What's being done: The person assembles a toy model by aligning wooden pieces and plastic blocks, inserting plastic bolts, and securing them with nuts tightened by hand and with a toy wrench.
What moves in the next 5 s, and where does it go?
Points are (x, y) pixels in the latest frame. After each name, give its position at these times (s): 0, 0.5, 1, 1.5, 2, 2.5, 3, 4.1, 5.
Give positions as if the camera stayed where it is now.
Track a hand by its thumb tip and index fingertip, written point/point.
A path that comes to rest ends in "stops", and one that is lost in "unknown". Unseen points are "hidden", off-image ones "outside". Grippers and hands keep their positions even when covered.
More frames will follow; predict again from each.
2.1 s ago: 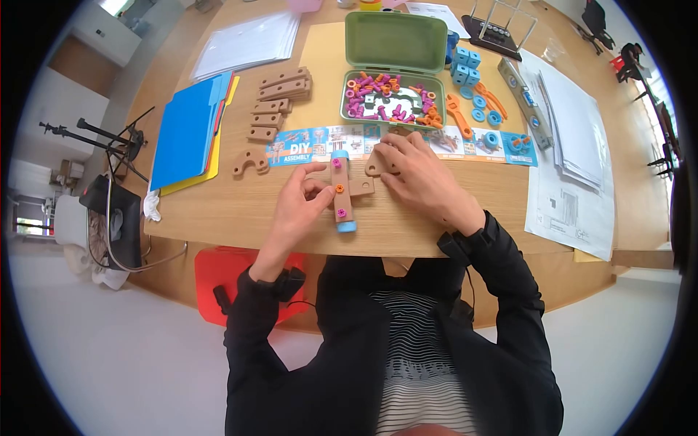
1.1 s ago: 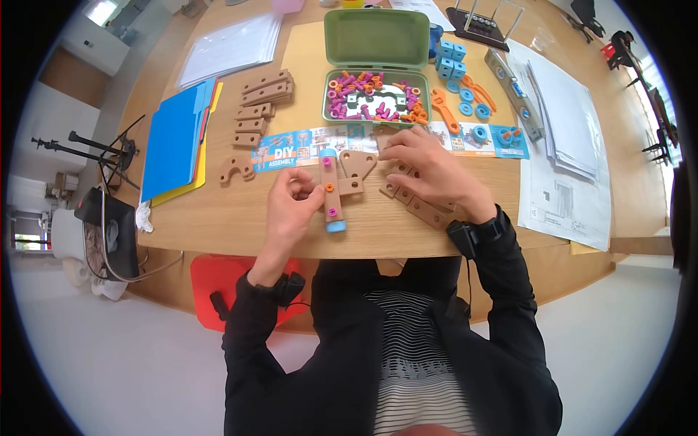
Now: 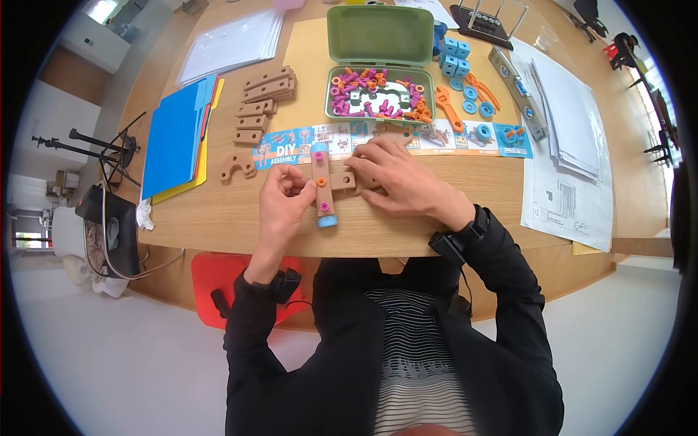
wooden bar assembly with blue ends and bolts: (324, 184) (323, 184) (323, 185) (324, 186) (325, 184) (325, 181) (320, 181) (312, 153) (340, 98)
triangular wooden plate with three holes: (365, 178) (368, 179) (368, 165) (362, 187) (359, 188) (359, 192) (350, 195) (341, 190) (358, 140)
right hand: (369, 190)/(353, 161) (365, 195)/(359, 164) (367, 175)/(364, 152) (360, 186)/(355, 172) (361, 190)/(357, 175) (358, 193)/(353, 182) (353, 196)/(349, 184) (357, 175)/(352, 171) (428, 104)/(427, 99)

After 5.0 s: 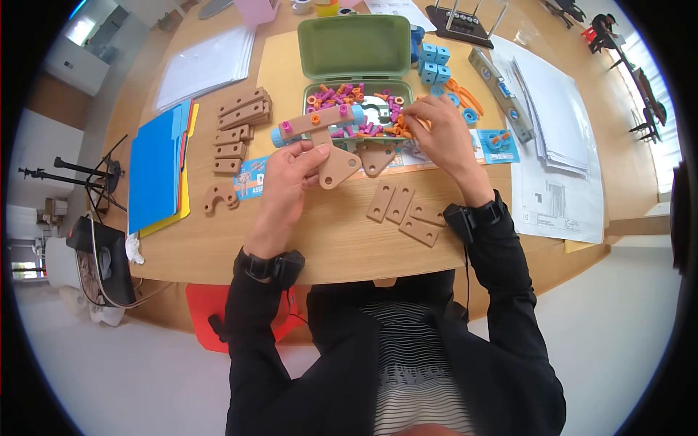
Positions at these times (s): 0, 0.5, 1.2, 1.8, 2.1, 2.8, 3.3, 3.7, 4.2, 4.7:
wooden bar assembly with blue ends and bolts: (316, 122) (326, 133) (333, 136) (331, 135) (330, 134) (323, 128) (322, 128) (326, 129) (333, 126) (342, 129)
triangular wooden plate with three holes: (338, 166) (347, 178) (354, 182) (355, 177) (355, 173) (354, 167) (354, 167) (356, 167) (356, 168) (360, 174)
orange plastic bolt: hidden hidden hidden hidden (391, 110) (355, 144) (355, 144) (356, 143) hidden hidden
left hand: (323, 148)/(327, 149) (333, 157)/(337, 156) (342, 163)/(345, 162) (340, 160)/(345, 157) (338, 158)/(346, 158) (332, 153)/(343, 150) (332, 153)/(343, 148) (333, 155)/(343, 146) (334, 156)/(341, 145) (340, 159)/(344, 144)
right hand: (409, 119)/(408, 114) (400, 123)/(413, 121) (401, 119)/(405, 114) (397, 120)/(402, 117) (395, 112)/(393, 103) (366, 147)/(364, 134) (365, 141)/(362, 138) (365, 140)/(361, 138) (363, 142)/(359, 142) (361, 145)/(357, 146)

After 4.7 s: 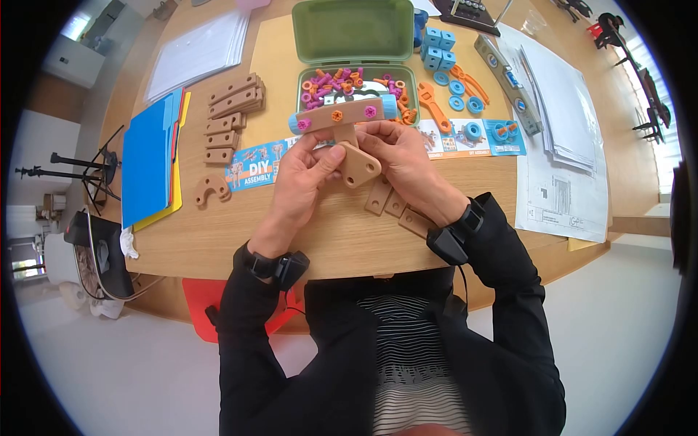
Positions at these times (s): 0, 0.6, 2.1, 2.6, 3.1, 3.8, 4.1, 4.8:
wooden bar assembly with blue ends and bolts: (339, 117) (341, 115) (340, 117) (334, 117) (318, 112) stops
triangular wooden plate with three holes: (358, 165) (359, 165) (358, 159) (352, 157) (344, 150) stops
orange plastic bolt: hidden hidden (348, 145) (342, 144) (330, 139) stops
left hand: (336, 149)/(341, 132) (341, 149)/(343, 134) (343, 153)/(336, 129) (338, 150)/(333, 132) (325, 143)/(324, 128) (318, 141)/(315, 127) (320, 141)/(316, 127) (321, 140)/(321, 128)
right hand: (359, 133)/(354, 135) (360, 132)/(356, 136) (358, 137)/(351, 135) (354, 141)/(349, 135) (373, 127)/(372, 126) (393, 130)/(386, 118) (390, 130)/(386, 121) (384, 133)/(376, 123)

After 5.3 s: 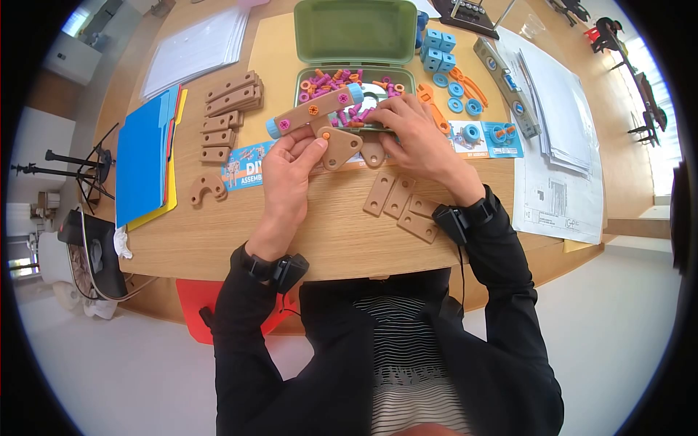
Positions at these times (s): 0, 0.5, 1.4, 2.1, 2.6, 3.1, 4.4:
right hand: (387, 135)/(371, 119) (389, 133)/(373, 112) (389, 131)/(380, 114) (389, 134)/(377, 121) (383, 127)/(375, 122) (382, 125)/(374, 123) (352, 153)/(349, 142)

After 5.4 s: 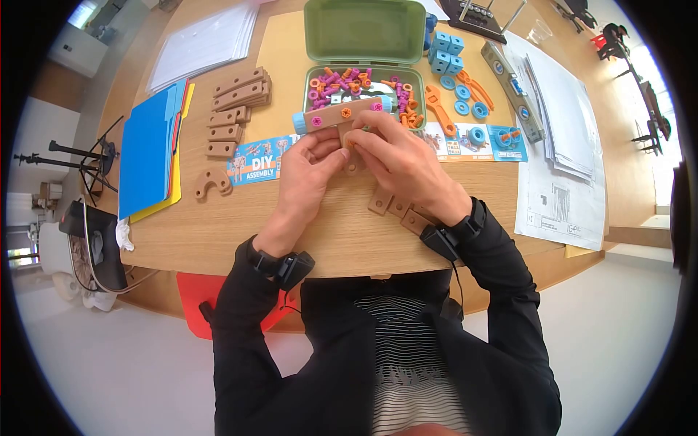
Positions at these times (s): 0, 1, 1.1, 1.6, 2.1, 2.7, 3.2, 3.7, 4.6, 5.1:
wooden bar assembly with blue ends and bolts: (346, 114) (345, 113) (343, 112) (325, 112) (316, 123) (319, 120) (314, 116) (320, 121) (311, 119) (311, 120)
orange toy wrench: (440, 110) (440, 110) (440, 110) (440, 110) (440, 110) (435, 100) (385, 113) (363, 140) (355, 139) (358, 135)
left hand: (347, 152)/(343, 130) (348, 151)/(343, 129) (346, 149)/(343, 128) (328, 140)/(337, 116) (333, 153)/(340, 123) (333, 147)/(335, 117) (326, 142)/(334, 116) (330, 150)/(338, 120) (332, 146)/(332, 113) (330, 146)/(329, 113)
right hand: (359, 155)/(361, 143) (360, 150)/(357, 138) (361, 146)/(361, 134) (369, 137)/(361, 124) (369, 143)/(366, 135) (437, 108)/(445, 106) (408, 127)/(392, 101) (391, 149)/(375, 125) (380, 155)/(368, 129) (384, 145)/(375, 121)

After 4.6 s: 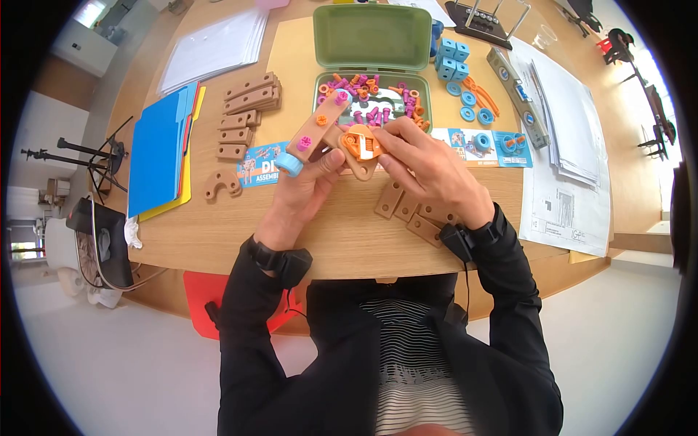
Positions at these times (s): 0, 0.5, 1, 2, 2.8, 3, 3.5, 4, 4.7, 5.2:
wooden bar assembly with blue ends and bolts: (320, 124) (319, 125) (328, 130) (323, 128) (332, 135) (338, 139) (341, 140) (340, 139) (329, 133) (327, 126)
triangular wooden plate with three holes: (362, 161) (362, 161) (367, 171) (361, 170) (366, 180) (369, 185) (367, 189) (367, 187) (364, 178) (362, 169)
orange toy wrench: (362, 144) (365, 140) (368, 145) (363, 149) (370, 154) (372, 157) (373, 161) (372, 159) (367, 153) (367, 145)
left hand: (340, 151)/(340, 118) (338, 151)/(337, 118) (345, 159)/(348, 117) (335, 160)/(339, 126) (339, 166)/(348, 131) (344, 174)/(353, 136) (344, 176)/(355, 138) (343, 174)/(354, 139) (339, 165)/(346, 125) (340, 156)/(348, 123)
right hand: (386, 160)/(375, 134) (390, 150)/(381, 126) (401, 144)/(380, 125) (391, 162)/(381, 138) (409, 153)/(381, 133) stops

